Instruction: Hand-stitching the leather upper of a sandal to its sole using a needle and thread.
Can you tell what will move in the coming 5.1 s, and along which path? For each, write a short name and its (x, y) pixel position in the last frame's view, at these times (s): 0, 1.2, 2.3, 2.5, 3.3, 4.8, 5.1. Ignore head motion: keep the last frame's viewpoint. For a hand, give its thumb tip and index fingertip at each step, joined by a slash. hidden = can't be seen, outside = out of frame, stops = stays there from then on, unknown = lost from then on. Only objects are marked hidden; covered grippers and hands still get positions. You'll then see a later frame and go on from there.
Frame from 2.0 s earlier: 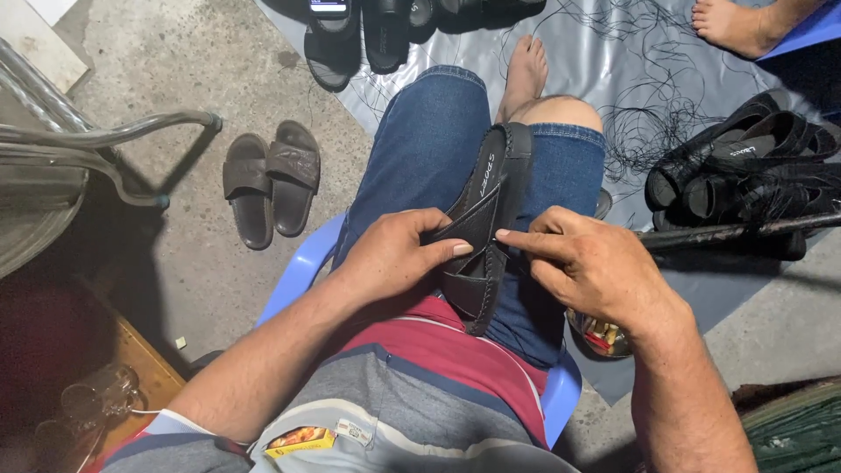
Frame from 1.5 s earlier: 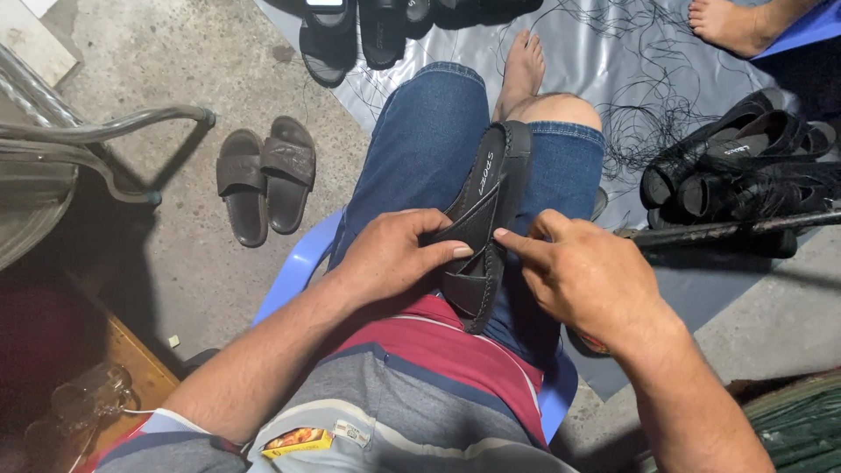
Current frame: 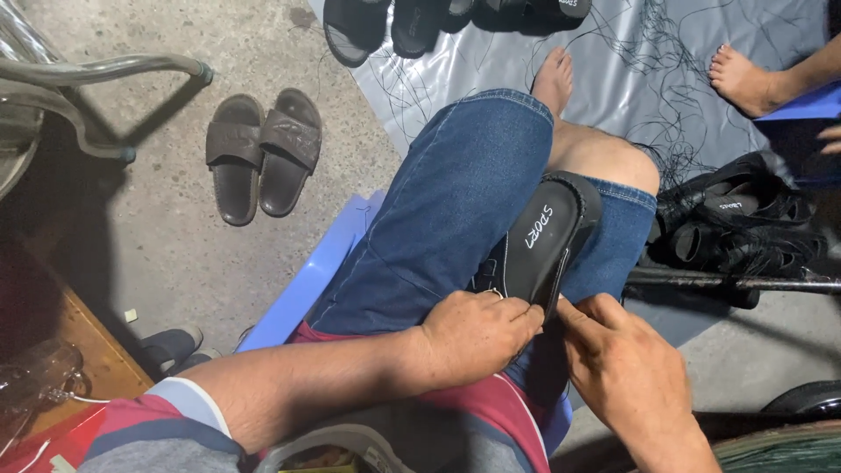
black cross-strap sandal: (541, 256) (535, 253) (539, 272) (563, 272) (557, 265) (556, 299) (565, 304)
brass-handled stitching awl: hidden (572, 321) (564, 310) (570, 307) hidden (598, 333) (596, 329)
left hand: (533, 329)/(527, 322) (536, 327)/(527, 314) (472, 295)/(477, 299) (546, 280)/(553, 278) (514, 278)/(583, 278) (522, 333)/(531, 329) (527, 344)/(537, 340)
right hand: (561, 341)/(554, 300) (562, 313)/(551, 298) (567, 323)/(556, 296) (573, 322)/(565, 295) (575, 338)/(560, 288) (558, 334)/(553, 333) (785, 342)/(786, 340)

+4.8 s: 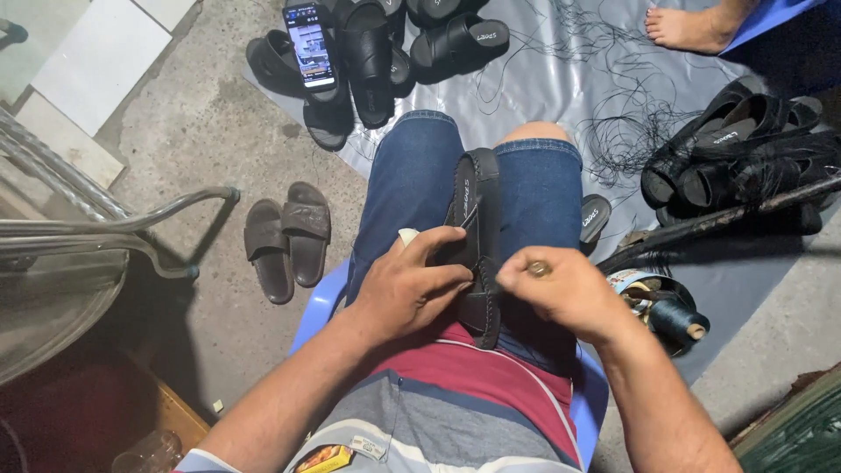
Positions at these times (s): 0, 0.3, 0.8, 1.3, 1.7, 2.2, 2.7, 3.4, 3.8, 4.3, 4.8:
brass-handled stitching awl: (537, 269) (533, 266) (525, 261) (534, 255) (531, 261) (563, 274) (488, 268) (505, 246) (488, 251) hidden hidden
black stitching thread: (484, 280) (488, 285) (551, 178) (494, 249) hidden hidden hidden hidden hidden hidden hidden
left hand: (461, 284)/(466, 278) (458, 288)/(464, 282) (419, 255)/(426, 247) (432, 247)/(457, 224) (436, 242)/(460, 229) (301, 191)/(320, 197) (387, 262)/(427, 180) (456, 260)/(456, 215) (459, 259)/(448, 255) (461, 267)/(472, 225) (468, 268)/(478, 230)
right hand: (503, 281)/(502, 282) (721, 222)/(717, 219) (499, 252)/(493, 245) (508, 248)/(500, 241) (505, 245)/(493, 238) (532, 271)/(530, 238) (445, 260)/(454, 249) (529, 260)/(495, 237) (519, 262)/(483, 246) (503, 275)/(484, 249) (497, 273)/(490, 255)

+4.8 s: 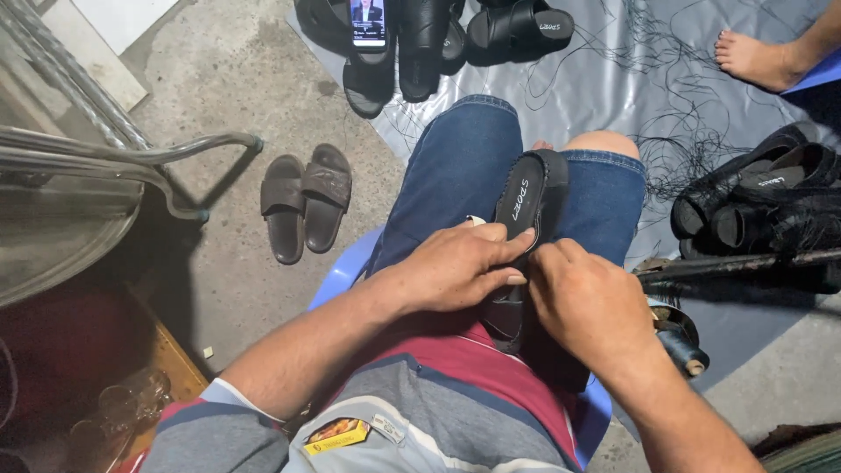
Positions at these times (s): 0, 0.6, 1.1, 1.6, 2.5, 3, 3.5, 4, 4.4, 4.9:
brass-handled stitching awl: hidden (536, 267) (536, 266) (537, 267) hidden hidden (589, 277) (819, 331) (573, 284) (581, 268)
left hand: (518, 275)/(533, 238) (461, 243)/(462, 245) (498, 232)/(505, 221) (465, 238)/(473, 240) (488, 234)/(526, 204) (547, 264)/(552, 252) (528, 287)/(525, 277) (515, 291)/(517, 284) (490, 249)/(519, 231) (400, 105)/(432, 121)
right hand: (541, 284)/(536, 264) (538, 272)/(529, 261) (535, 274)/(532, 257) (538, 275)/(532, 261) (596, 305)/(557, 263) (612, 303)/(582, 258) (568, 264)/(579, 278) outside (560, 283)/(557, 259) (550, 252)/(544, 242)

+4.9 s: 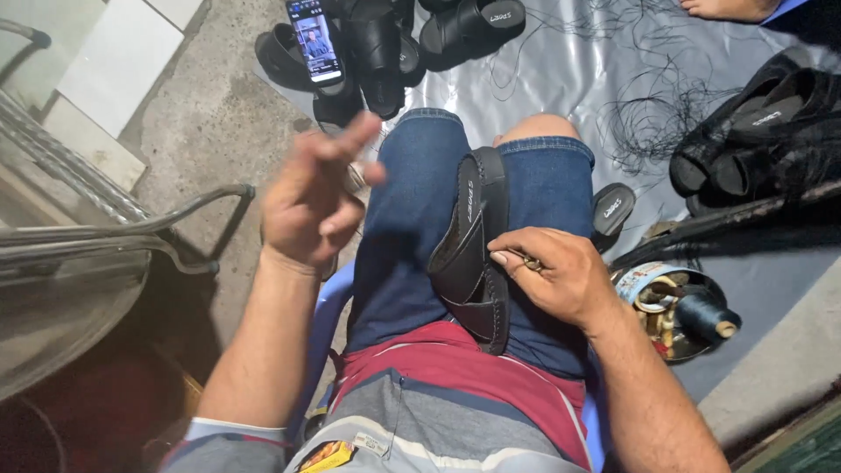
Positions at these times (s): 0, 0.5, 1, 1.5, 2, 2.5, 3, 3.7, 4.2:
brass-handled stitching awl: (528, 260) (537, 263) (536, 271) (522, 265) (496, 258) (493, 255) hidden hidden hidden
left hand: (305, 145)/(330, 156) (459, 255)/(468, 233) (431, 259)/(448, 239) (440, 276)/(447, 230) (457, 272)/(452, 257) (451, 265)/(449, 250) (487, 297)/(497, 281) (479, 299)/(491, 276) (477, 299)/(483, 295)
right hand: (496, 250)/(488, 242) (504, 252)/(496, 249) (506, 263)/(498, 257) (545, 285)/(511, 259) (530, 266)/(491, 254) (525, 267)/(494, 254) (531, 282)/(507, 267) (523, 278)/(504, 261) (513, 290)/(498, 265)

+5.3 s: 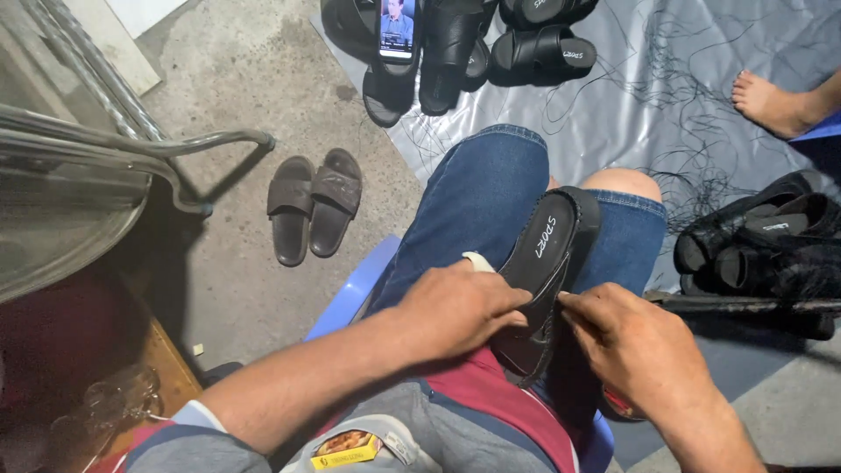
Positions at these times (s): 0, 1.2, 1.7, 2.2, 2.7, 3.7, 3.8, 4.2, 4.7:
black cross-strap sandal: (545, 281) (553, 279) (554, 280) (556, 282) (567, 287) (578, 288) (576, 285) (561, 278) (579, 295)
brass-handled stitching awl: hidden hidden hidden hidden hidden (624, 341) (603, 333) (594, 337) outside
black stitching thread: hidden hidden hidden hidden hidden (577, 327) (572, 313) (533, 335) (551, 324)
left hand: (522, 322)/(528, 300) (532, 295)/(533, 271) (520, 282)/(539, 218) (511, 293)/(575, 281) (574, 331)/(592, 281) (560, 330)/(564, 322) (556, 326)/(560, 320) (536, 314)/(544, 309) (529, 309)/(554, 303)
right hand: (565, 320)/(562, 297) (569, 316)/(560, 296) (578, 320)/(562, 298) (584, 335)/(562, 302) (647, 349)/(614, 295) (599, 324)/(598, 326) (592, 321)/(592, 318) (554, 345)/(550, 338) (668, 357)/(674, 327)

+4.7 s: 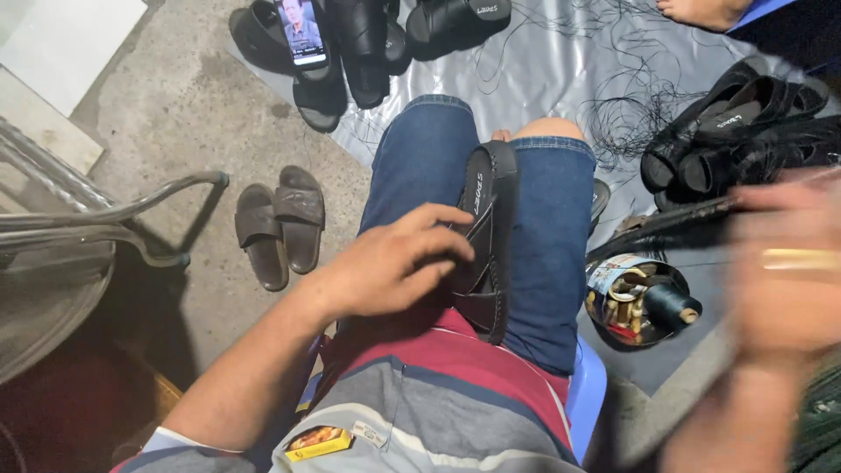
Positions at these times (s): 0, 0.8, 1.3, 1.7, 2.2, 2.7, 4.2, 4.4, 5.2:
brass-handled stitching awl: (796, 260) (547, 262) (548, 261) (542, 245) (506, 250) (504, 248) (502, 252) (504, 254) hidden
black stitching thread: (485, 276) (505, 249) (504, 246) hidden hidden hidden hidden hidden hidden
left hand: (447, 268)/(469, 256) (454, 234)/(475, 213) (465, 238)/(483, 218) (347, 189)/(349, 178) (482, 267)/(458, 253) (481, 266)/(457, 252) (470, 243)/(479, 233) (456, 234)/(457, 211) (517, 276)/(522, 222)
right hand: (590, 276)/(588, 247) (518, 250)/(515, 244) (519, 242)/(513, 237) (554, 271)/(535, 233) (539, 261)/(503, 245) (538, 264)/(500, 243) (507, 261)/(496, 249) (504, 266)/(497, 247) (585, 273)/(552, 231)

